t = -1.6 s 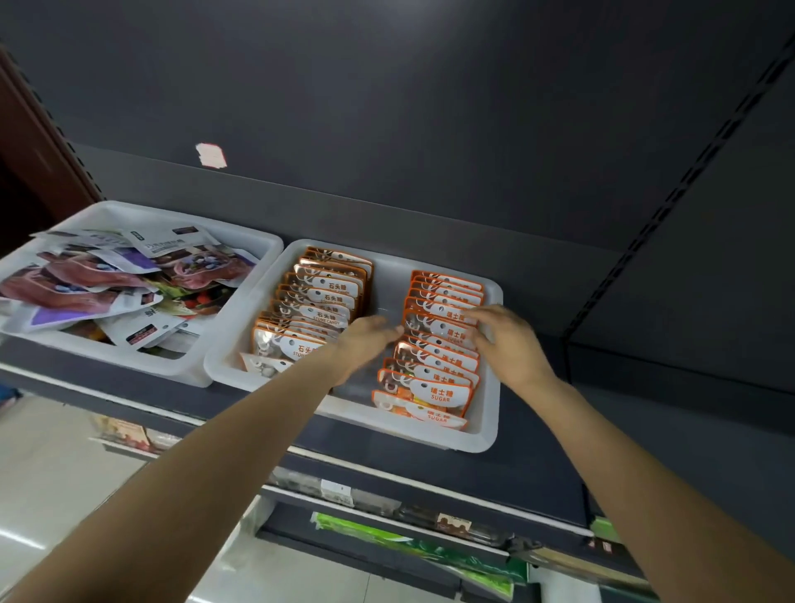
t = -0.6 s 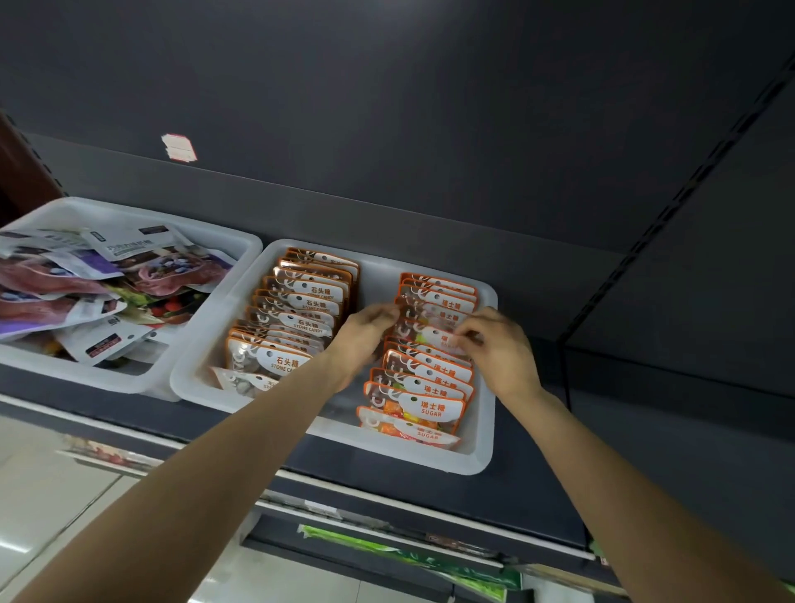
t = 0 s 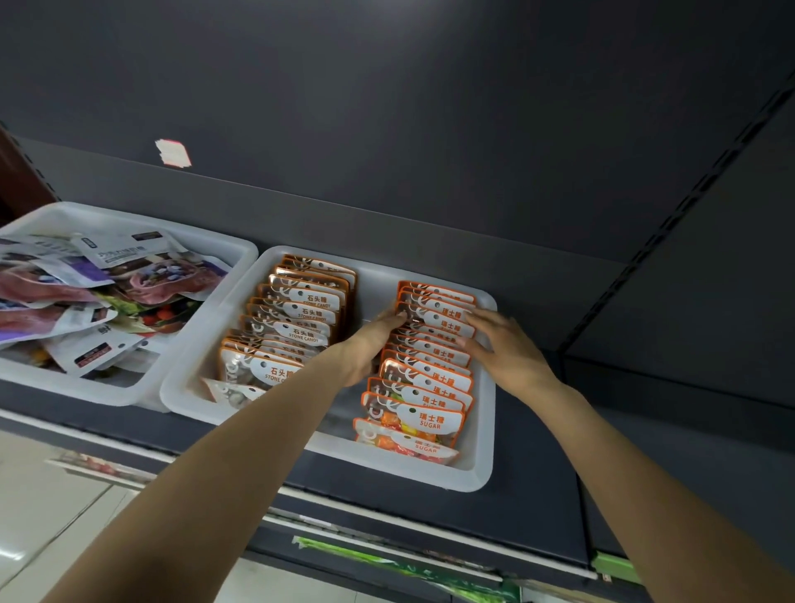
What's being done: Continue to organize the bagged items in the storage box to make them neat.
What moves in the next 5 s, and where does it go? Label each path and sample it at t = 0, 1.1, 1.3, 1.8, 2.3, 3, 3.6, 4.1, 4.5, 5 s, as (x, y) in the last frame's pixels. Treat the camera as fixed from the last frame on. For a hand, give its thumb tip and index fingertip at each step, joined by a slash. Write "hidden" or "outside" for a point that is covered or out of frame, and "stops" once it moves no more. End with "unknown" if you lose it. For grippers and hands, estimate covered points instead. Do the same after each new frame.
pink chocolate candy pouch: (149, 267) (149, 267) (149, 267) (149, 267) (149, 267) (124, 283) (187, 282) (176, 286) (182, 286) (192, 218)
green fruit candy pouch: hidden hidden hidden hidden hidden (37, 229) (54, 211) (114, 234) (115, 222) (140, 205)
left hand: (410, 311)/(413, 324) (423, 379)/(434, 335) (410, 413)/(427, 362) (347, 380)/(361, 347) (62, 238)/(75, 234) (28, 295)/(66, 245) (32, 212)/(53, 217) (101, 279)/(150, 244) (86, 264)/(124, 224) (115, 223)/(141, 208)
right hand: (458, 333)/(463, 304) (436, 387)/(443, 342) (442, 407)/(448, 348) (398, 392)/(407, 350) (134, 286)/(139, 261) (94, 298)/(137, 271) (174, 267)/(208, 269) (172, 280)/(194, 255) (195, 240)/(198, 242) (183, 219)/(197, 206)

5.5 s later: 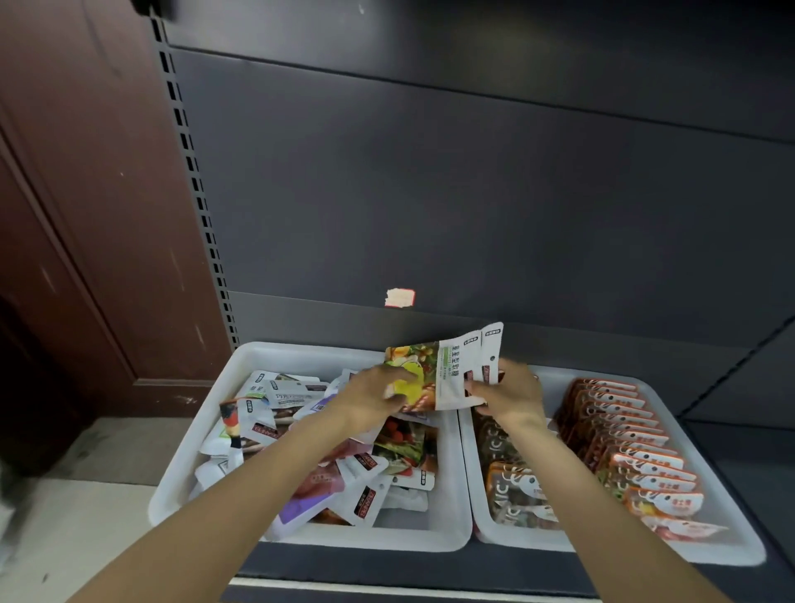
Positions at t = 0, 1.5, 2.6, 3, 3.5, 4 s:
pink chocolate candy pouch: (489, 348) (454, 347) hidden hidden hidden hidden
green fruit candy pouch: (430, 374) (439, 374) (434, 434) (427, 418) (425, 437) (422, 441)
berry gummy pouch: hidden (423, 395) (441, 384) (429, 375) (446, 396) (433, 395)
berry gummy pouch: hidden hidden (384, 408) (372, 354) (435, 378) (428, 383)
left hand: (404, 393)/(416, 371) (438, 398)/(446, 353) (380, 422)/(364, 386) (363, 370)/(351, 374) (414, 413)/(414, 382) (341, 411)/(352, 391)
right hand: (464, 382)/(467, 370) (451, 347)/(449, 358) (476, 358)/(472, 363) (461, 349)/(458, 368) (475, 365)/(470, 363) (478, 356)/(472, 356)

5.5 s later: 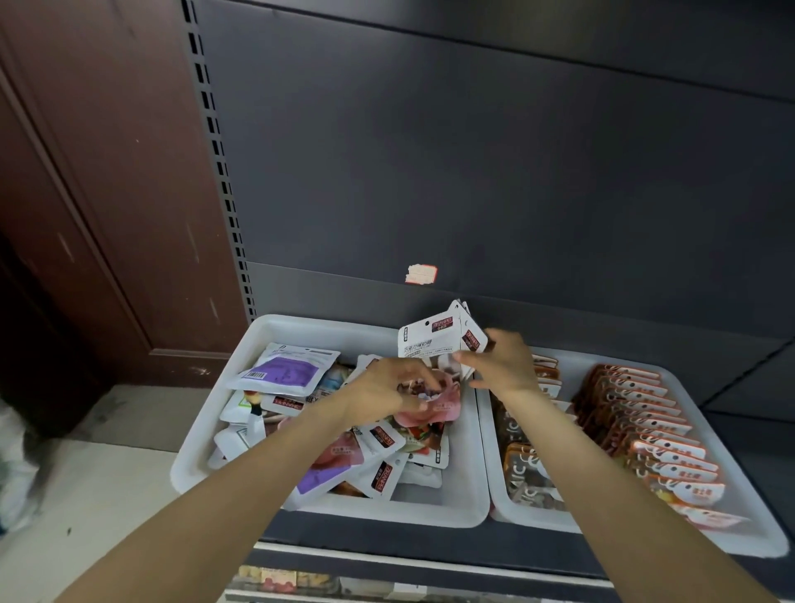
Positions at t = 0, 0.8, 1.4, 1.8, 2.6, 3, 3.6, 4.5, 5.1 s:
pink chocolate candy pouch: (430, 370) (457, 367) (462, 380) (444, 380) (420, 383) (426, 375) (443, 389) hidden hidden
berry gummy pouch: hidden hidden (452, 358) (430, 352) (409, 343) (398, 339) (422, 333) stops
berry gummy pouch: (462, 342) (451, 351) (444, 357) (426, 357) (412, 348) (404, 343) (428, 351) stops
berry gummy pouch: (282, 370) (282, 370) (282, 370) (282, 370) (268, 362) (269, 350) (331, 360) (425, 397) (425, 435)
berry gummy pouch: hidden hidden (346, 392) (346, 392) (346, 392) (346, 392) (346, 392) (328, 371) (432, 375)
left hand: (424, 406)/(435, 390) (439, 406)/(453, 331) (388, 412)/(388, 384) (358, 384)/(362, 370) (311, 392)/(312, 355) (291, 341)/(298, 349) (310, 317)/(322, 321) (297, 345)/(296, 323) (409, 330)/(415, 315)
right hand: (451, 353)/(459, 346) (493, 303)/(476, 338) (507, 340)/(503, 358) (476, 335)/(471, 338) (429, 345)/(432, 353) (439, 331)/(437, 329) (382, 352)/(392, 313) (449, 392)/(424, 327) (454, 360)/(503, 288)

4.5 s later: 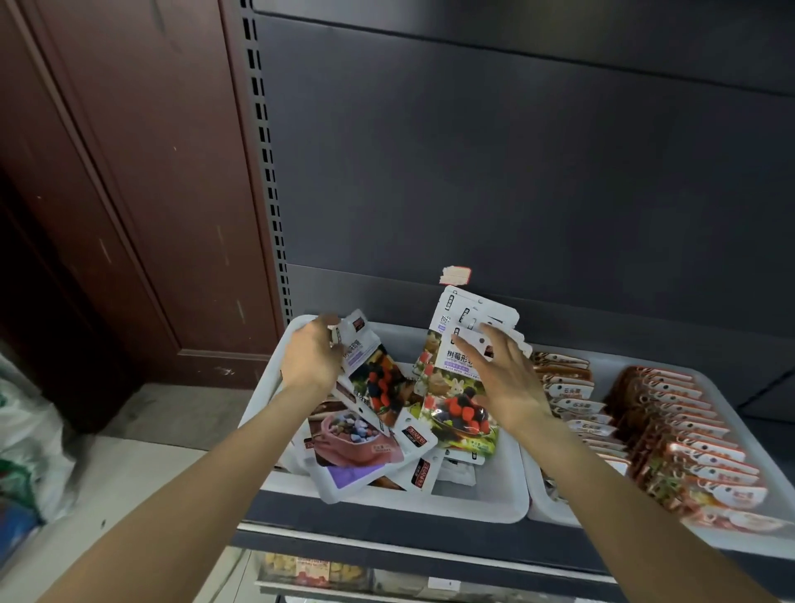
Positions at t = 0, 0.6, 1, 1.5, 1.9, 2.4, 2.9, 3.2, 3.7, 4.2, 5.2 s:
berry gummy pouch: (468, 393) (468, 430) (468, 430) hidden hidden hidden hidden hidden hidden hidden hidden
berry gummy pouch: (370, 368) (476, 372) (482, 423) (478, 409) (479, 395) (482, 399) (478, 397) (478, 396) (487, 395) (489, 384) (493, 387)
green fruit candy pouch: hidden hidden hidden (407, 395) (407, 395) (409, 390) (345, 350) (371, 367) (367, 378) stops
left hand: (338, 343)/(336, 322) (449, 329)/(456, 314) (428, 447)/(418, 390) (383, 460)/(392, 398) (408, 414)/(394, 373) (401, 401)/(399, 355) (306, 350)/(329, 321) (361, 396)/(402, 376) (423, 466)/(406, 388) (421, 483)/(447, 421) (402, 441)/(416, 424)
right hand: (484, 391)/(459, 327) (494, 358)/(541, 289) (518, 406)/(509, 354) (445, 411)/(439, 347) (425, 413)/(428, 359) (446, 419)/(456, 349) (445, 410)/(452, 344) (452, 428)/(464, 371) (446, 436)/(462, 363) (452, 434)/(476, 363) (457, 422)/(469, 357)

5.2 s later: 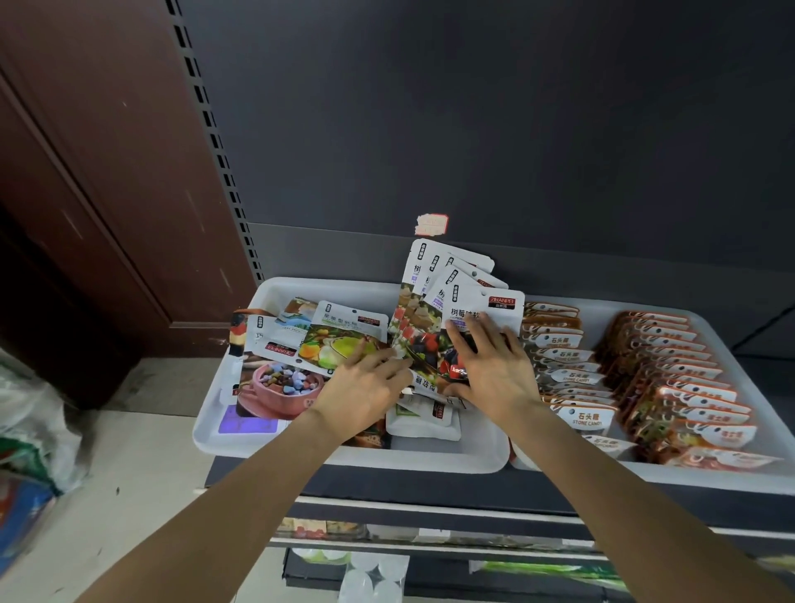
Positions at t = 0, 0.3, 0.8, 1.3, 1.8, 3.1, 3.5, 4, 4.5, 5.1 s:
berry gummy pouch: (472, 342) (472, 335) (468, 340) (470, 333) (460, 327) (423, 327) stops
green fruit candy pouch: (340, 339) (340, 339) (340, 339) (340, 339) (340, 339) (340, 339) (314, 355) (267, 305) stops
berry gummy pouch: (416, 388) (415, 388) (409, 408) (400, 392) (404, 408) (410, 381) (362, 359) (320, 442) stops
purple-backed gummy pouch: hidden hidden hidden hidden hidden hidden hidden hidden (360, 320) (327, 349)
left hand: (382, 401)/(395, 384) (379, 378)/(391, 370) (383, 369)/(414, 350) (387, 344)/(386, 339) (392, 352)/(390, 346) (371, 411)/(371, 364) (313, 362)/(318, 315) (297, 332)/(278, 282) (305, 349)/(308, 326) (307, 344)/(317, 315)
right hand: (438, 380)/(449, 312) (443, 373)/(456, 310) (438, 373)/(444, 315) (455, 367)/(453, 315) (459, 363)/(457, 317) (452, 327)/(457, 335) (399, 299)/(405, 294) (344, 357)/(326, 326) (391, 315)/(392, 327) (351, 357)/(323, 331)

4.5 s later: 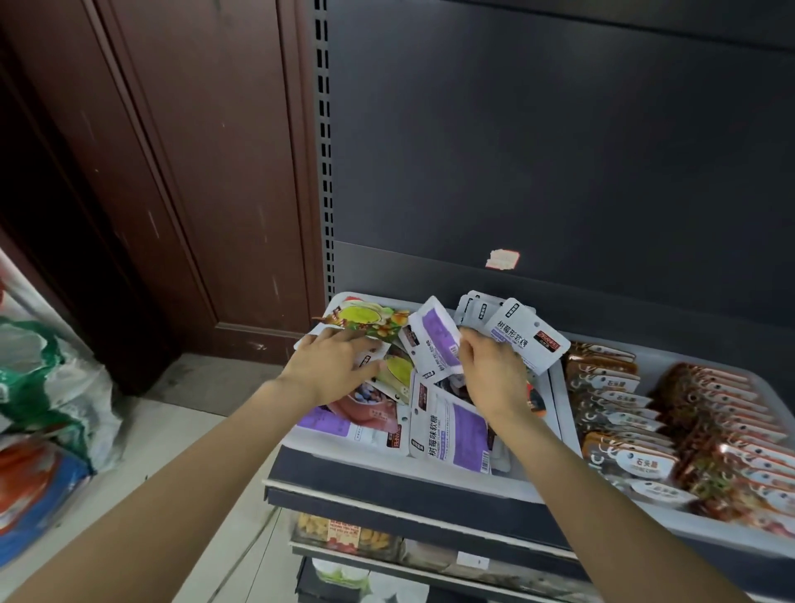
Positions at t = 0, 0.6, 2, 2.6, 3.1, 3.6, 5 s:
berry gummy pouch: (452, 430) (452, 430) (452, 430) (452, 430) (530, 410) (561, 377) (558, 359)
purple-backed gummy pouch: (434, 339) (402, 363) (397, 357) (403, 355) (396, 331) (398, 330) (417, 336)
left hand: (383, 360)/(382, 340) (387, 356)/(394, 331) (364, 344)/(370, 314) (385, 381)/(391, 348) (409, 387)/(428, 366) (439, 390)/(437, 340) (458, 445)/(465, 404)
right hand: (463, 339)/(464, 350) (422, 373)/(398, 346) (408, 326)/(400, 332) (410, 391)/(422, 340) (534, 370)/(505, 336) (531, 342)/(521, 328) (504, 395)/(500, 339)

